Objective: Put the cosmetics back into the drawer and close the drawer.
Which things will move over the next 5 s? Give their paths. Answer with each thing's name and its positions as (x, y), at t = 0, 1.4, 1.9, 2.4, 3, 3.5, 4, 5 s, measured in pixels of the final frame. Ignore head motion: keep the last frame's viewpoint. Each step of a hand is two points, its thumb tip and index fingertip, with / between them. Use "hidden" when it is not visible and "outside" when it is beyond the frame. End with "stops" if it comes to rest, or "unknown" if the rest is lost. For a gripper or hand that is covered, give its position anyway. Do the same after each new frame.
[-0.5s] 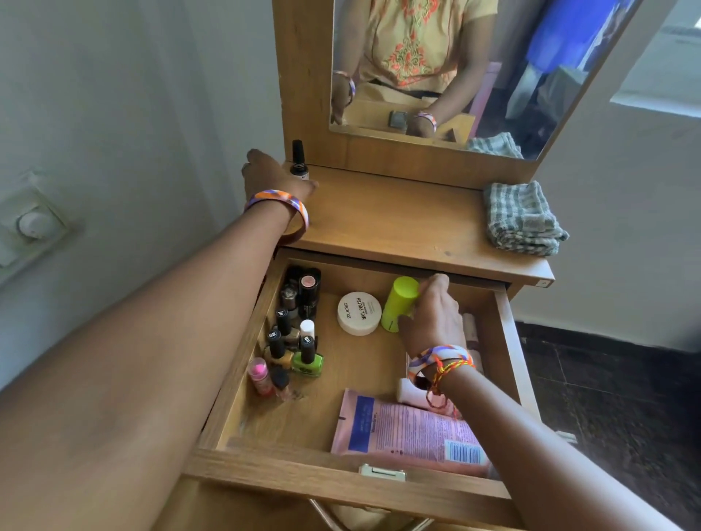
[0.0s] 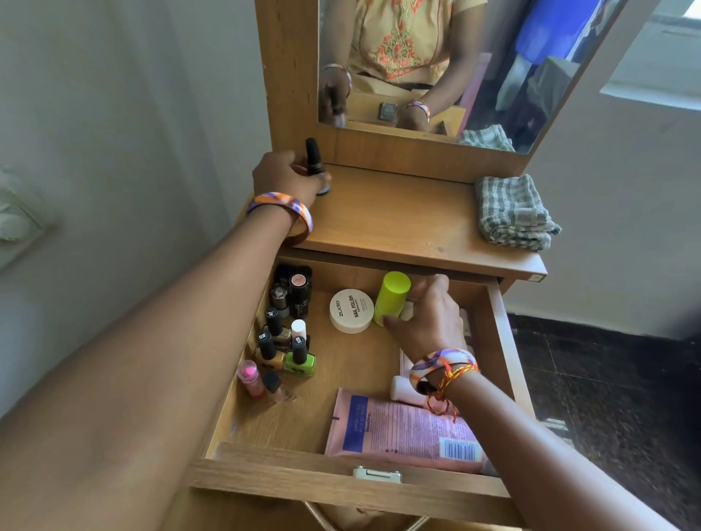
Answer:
small bottle with tall black cap: (317, 169) hidden (397, 366) (397, 366) (397, 366) (397, 366) hidden hidden
wooden drawer with metal handle: (361, 381) (361, 381) (371, 402) (371, 405) (366, 372) (368, 333) (372, 296) (385, 287)
left hand: (328, 173)/(312, 167) (410, 409)/(398, 402) (406, 493)/(401, 449) (421, 510)/(393, 444) (408, 411)/(430, 303) (408, 331)/(407, 207) (404, 267)/(378, 207) (371, 271)/(373, 235)
right hand: (385, 310)/(416, 286) (410, 360)/(405, 367) (440, 484)/(425, 473) (448, 521)/(419, 492) (427, 424)/(418, 388) (427, 339)/(425, 257) (427, 286)/(439, 228) (432, 284)/(433, 256)

